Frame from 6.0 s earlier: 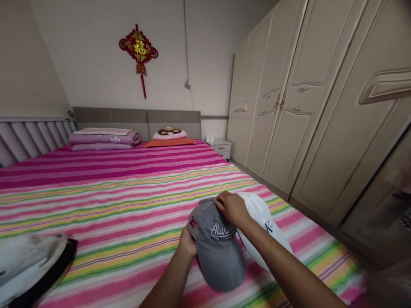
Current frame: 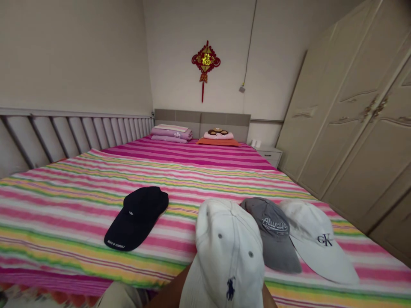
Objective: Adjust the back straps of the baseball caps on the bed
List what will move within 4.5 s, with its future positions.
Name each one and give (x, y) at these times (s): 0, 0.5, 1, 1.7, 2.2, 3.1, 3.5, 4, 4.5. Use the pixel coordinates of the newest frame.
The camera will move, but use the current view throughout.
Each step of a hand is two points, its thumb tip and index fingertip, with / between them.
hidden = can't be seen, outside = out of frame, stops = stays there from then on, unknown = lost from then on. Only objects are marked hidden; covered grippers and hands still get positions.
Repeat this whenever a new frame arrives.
white Polo baseball cap: hidden hidden (223, 262) (222, 268) (221, 272) (222, 276) (219, 277) (218, 276) (220, 280)

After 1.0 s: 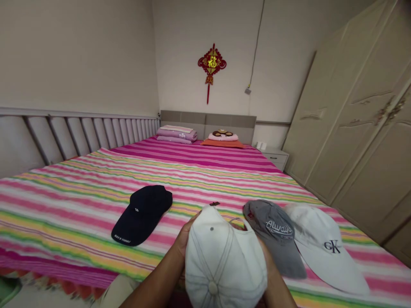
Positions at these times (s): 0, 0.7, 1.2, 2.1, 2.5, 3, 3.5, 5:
white Polo baseball cap: (225, 261) (223, 266) (223, 270) (223, 272) (221, 273) (220, 272) (221, 275) (213, 279)
left hand: (203, 218)/(211, 219) (208, 225)/(214, 213) (213, 223)/(220, 207) (217, 222)/(225, 211) (214, 217)/(224, 214) (213, 217)/(224, 213) (219, 228)/(235, 220) (227, 245)/(226, 233)
right hand: (243, 219)/(233, 224) (251, 229)/(249, 221) (254, 225)/(248, 218) (260, 228)/(253, 237) (249, 233)/(246, 240) (246, 237)/(242, 244) (239, 227)/(241, 243) (238, 243)/(241, 261)

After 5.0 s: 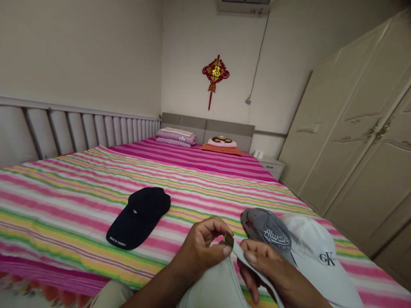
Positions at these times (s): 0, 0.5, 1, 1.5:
white Polo baseball cap: (218, 287) (212, 292) (213, 300) (210, 297)
left hand: (233, 252)/(231, 240) (231, 250)/(231, 239) (232, 263)/(235, 243) (231, 252)/(229, 257)
right hand: (243, 250)/(245, 269) (239, 254)/(241, 269) (235, 250)/(239, 265) (235, 254)/(241, 270)

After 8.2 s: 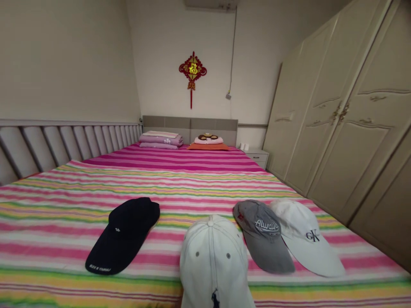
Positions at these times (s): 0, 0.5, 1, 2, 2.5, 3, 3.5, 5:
white Polo baseball cap: hidden hidden (222, 246) (223, 222) (226, 224) (227, 228) (226, 228) (218, 233)

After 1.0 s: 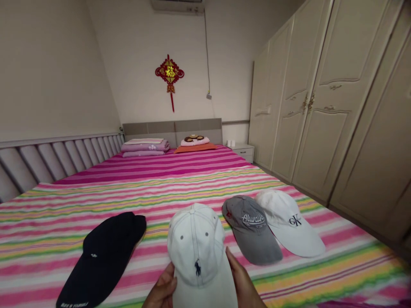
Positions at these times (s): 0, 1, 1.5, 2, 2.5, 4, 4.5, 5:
white Polo baseball cap: (199, 255) (205, 227) (211, 227) (211, 231) (210, 231) (201, 238) stops
dark navy baseball cap: (104, 256) (104, 256) (104, 256) (104, 256) (104, 256) (106, 257) (104, 253) (129, 230)
left hand: (179, 281)/(184, 254) (193, 238)/(192, 222) (200, 236)/(194, 228) (201, 241)/(198, 231) (209, 258)/(200, 241) (85, 307)/outside (84, 292)/(78, 298) (113, 288)/(108, 270)

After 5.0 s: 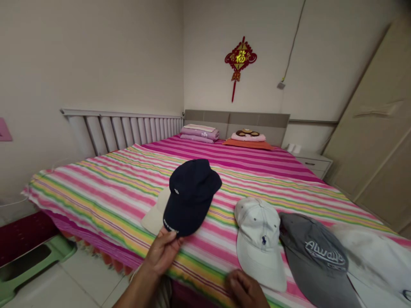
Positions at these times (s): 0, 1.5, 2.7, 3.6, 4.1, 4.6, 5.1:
dark navy baseball cap: (191, 196) (240, 289) outside outside outside outside outside
left hand: (178, 232)/(175, 217) (199, 246)/(199, 240) (257, 295)/(254, 287) (240, 267)/(242, 266) (238, 262)/(239, 258) (238, 268)/(240, 262) (242, 279)/(240, 268)

